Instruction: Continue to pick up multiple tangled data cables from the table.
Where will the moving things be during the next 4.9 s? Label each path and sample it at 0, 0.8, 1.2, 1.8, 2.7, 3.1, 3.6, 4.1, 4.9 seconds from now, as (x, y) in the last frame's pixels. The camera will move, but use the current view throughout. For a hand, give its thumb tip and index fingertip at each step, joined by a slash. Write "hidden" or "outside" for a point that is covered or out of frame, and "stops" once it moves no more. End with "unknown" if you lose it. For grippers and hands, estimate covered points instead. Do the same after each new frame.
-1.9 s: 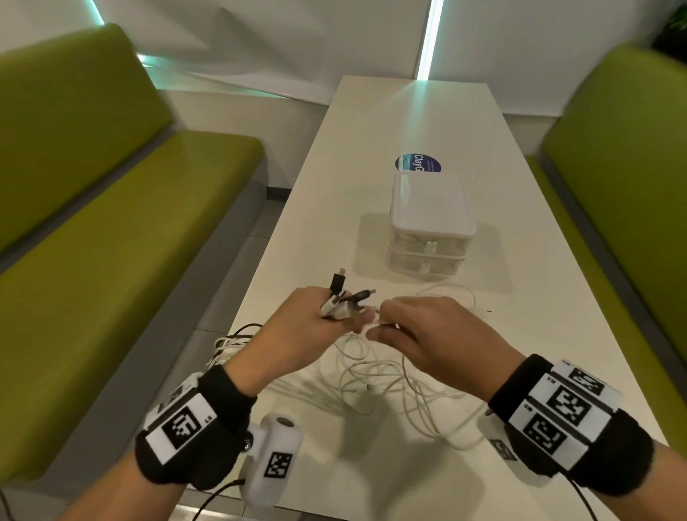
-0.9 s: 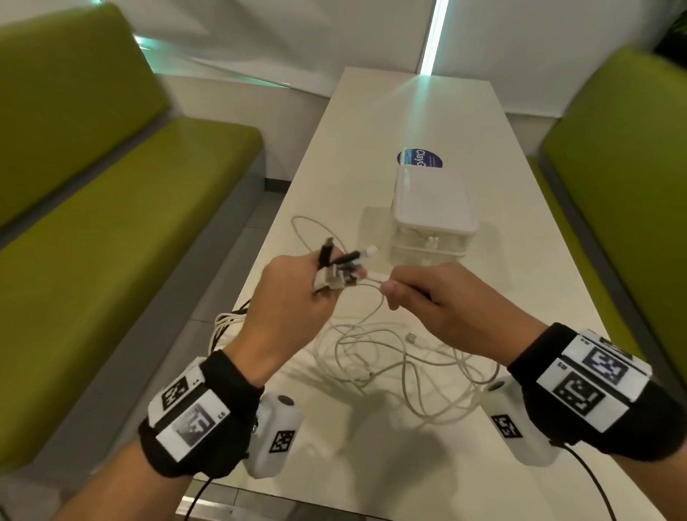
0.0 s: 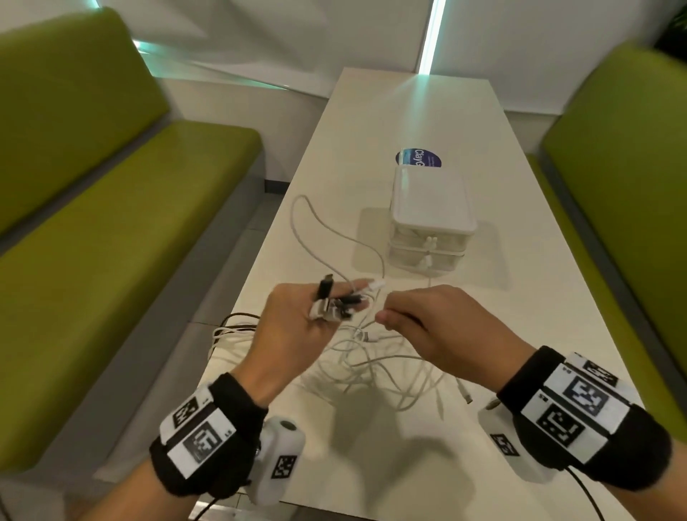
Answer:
bundle of black and white data cables: (338, 303) (190, 240) (145, 240) (152, 255) outside (124, 261) (229, 282) (276, 264) (303, 276)
white data cable: (367, 363) (367, 363) (367, 363) (367, 363) (367, 363) (285, 351) (324, 348) (359, 327) hidden
left hand: (351, 305)/(365, 280) (219, 220)/(237, 246) (175, 223)/(192, 231) (180, 243)/(184, 275) outside (151, 254)/(151, 290) (251, 270)/(264, 280) (302, 244)/(328, 264) (353, 278)/(362, 269)
right hand: (379, 312)/(400, 331) (416, 300)/(429, 327) (383, 298)/(377, 305) (362, 314)/(360, 325) (310, 339)/(319, 328) (359, 331)/(336, 326) (385, 338)/(376, 337) (392, 251)/(395, 257) (331, 327)/(331, 329)

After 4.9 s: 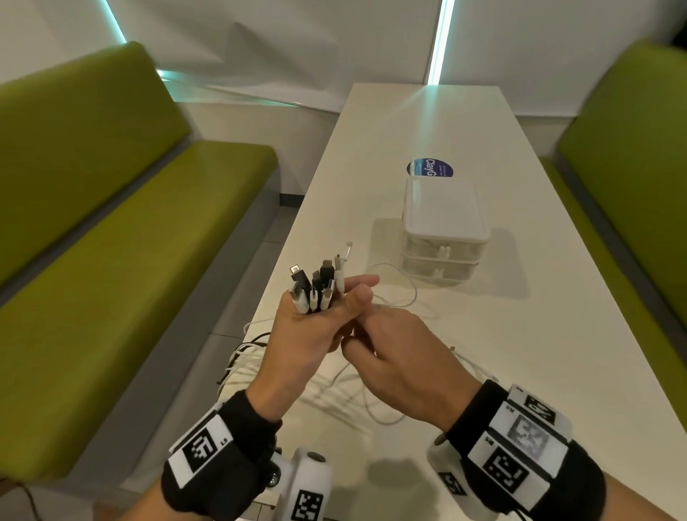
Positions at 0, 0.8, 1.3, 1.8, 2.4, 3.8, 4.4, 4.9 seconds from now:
bundle of black and white data cables: (318, 289) (318, 286) (240, 249) (333, 315) (352, 345) (247, 272) (327, 321) (163, 267)
white data cable: (389, 295) (368, 325) (368, 302) (371, 334) (373, 321) (348, 309) (348, 353) (197, 313)
left hand: (366, 291)/(375, 281) (360, 297)/(356, 290) (266, 235)/(281, 265) (337, 300)/(355, 270) (372, 353)/(393, 349) (262, 267)/(276, 264) (321, 327)/(340, 332) (161, 273)/(162, 288)
right hand: (346, 338)/(346, 340) (379, 319)/(420, 338) (405, 315)/(426, 344) (387, 331)/(413, 355) (384, 342)/(403, 359) (453, 280)/(463, 301) (361, 331)/(379, 345) (391, 354)/(390, 357)

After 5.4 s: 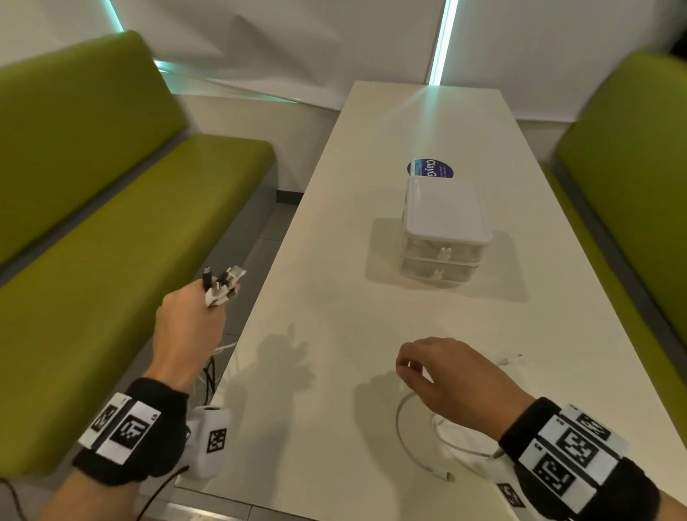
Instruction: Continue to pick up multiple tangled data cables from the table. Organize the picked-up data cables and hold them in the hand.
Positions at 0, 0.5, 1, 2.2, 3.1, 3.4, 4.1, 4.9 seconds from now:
bundle of black and white data cables: (221, 287) (351, 290) (398, 316) (241, 258) (1, 170) outside outside outside
white data cable: (435, 435) (435, 435) (435, 419) (212, 507) hidden hidden hidden hidden
left hand: (214, 290)/(229, 298) (339, 291)/(344, 297) (393, 321)/(394, 327) (264, 248)/(273, 281) outside outside outside outside
right hand: (399, 362)/(397, 371) (460, 330)/(445, 328) (489, 354)/(475, 350) (252, 346)/(272, 361) (15, 280)/(46, 315) (49, 326)/(92, 350) outside outside

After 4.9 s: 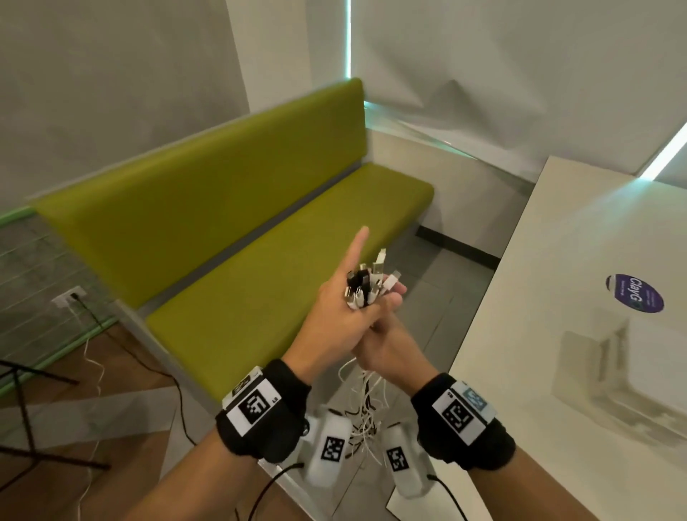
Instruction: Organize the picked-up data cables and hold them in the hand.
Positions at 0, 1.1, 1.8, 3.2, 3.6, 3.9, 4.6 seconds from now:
bundle of black and white data cables: (369, 286) (372, 282) (374, 297) (407, 285) (421, 280) (448, 266) (445, 271)
left hand: (402, 299)/(375, 230) (403, 288)/(398, 249) (397, 243)/(414, 264) (427, 350)/(423, 344) (429, 358)/(421, 367) (399, 386)/(390, 380) (418, 334)/(431, 323)
right hand: (347, 318)/(342, 308) (364, 307)/(354, 306) (341, 298)/(341, 305) (362, 276)/(392, 311) (370, 277)/(415, 295) (394, 261)/(460, 279) (397, 265)/(440, 284)

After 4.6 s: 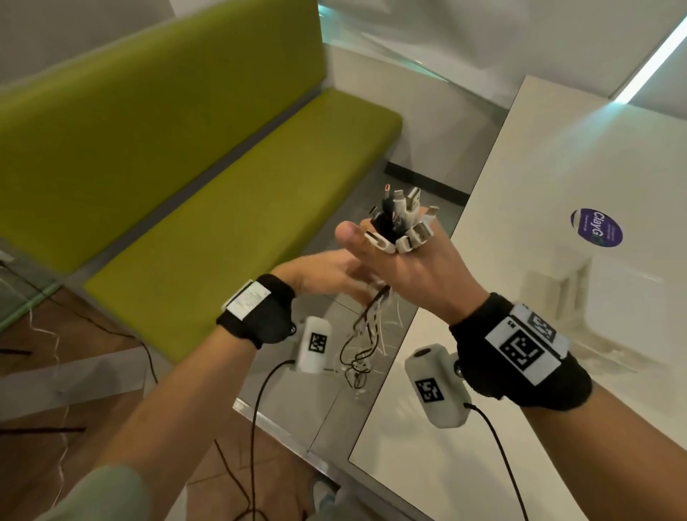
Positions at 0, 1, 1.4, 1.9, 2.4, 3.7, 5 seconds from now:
bundle of black and white data cables: (400, 224) (388, 253) (396, 246) (409, 240) (424, 218) (445, 192) (476, 178)
left hand: (374, 295)/(387, 282) (378, 309)/(388, 323) (355, 341)/(358, 323) (296, 360)/(313, 327) (271, 354)/(273, 333) (293, 354)/(273, 343) (257, 345)/(254, 357)
right hand: (334, 225)/(388, 249) (325, 263)/(384, 282) (326, 269)/(357, 260) (336, 260)/(416, 277) (346, 231)/(432, 256) (378, 217)/(421, 220) (428, 168)/(474, 206)

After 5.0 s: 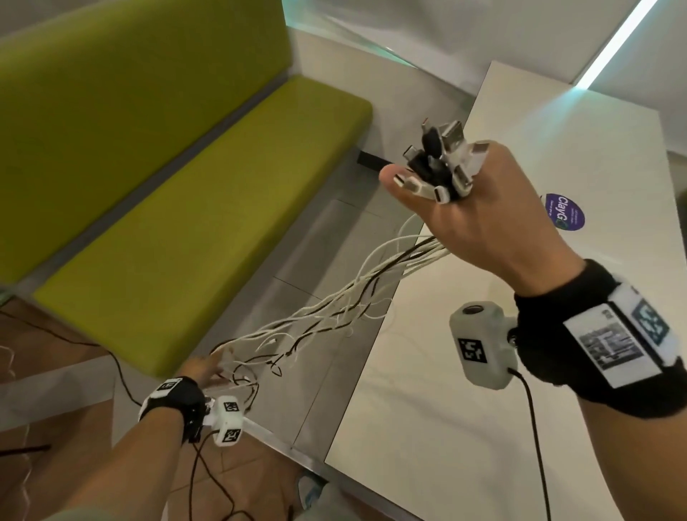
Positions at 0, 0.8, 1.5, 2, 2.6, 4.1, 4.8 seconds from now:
bundle of black and white data cables: (440, 167) (371, 204) (380, 218) (397, 216) (380, 222) (397, 213) (427, 207)
left hand: (226, 349)/(224, 362) (236, 320)/(236, 312) (373, 331)/(385, 342) (296, 339)/(291, 350) (221, 320)/(225, 323) (385, 267)/(383, 274) (333, 326)/(327, 348)
right hand: (382, 158)/(429, 200) (320, 207)/(354, 240) (289, 232)/(353, 241) (278, 235)/(367, 246) (272, 237)/(345, 261) (294, 209)/(366, 249) (306, 206)/(413, 253)

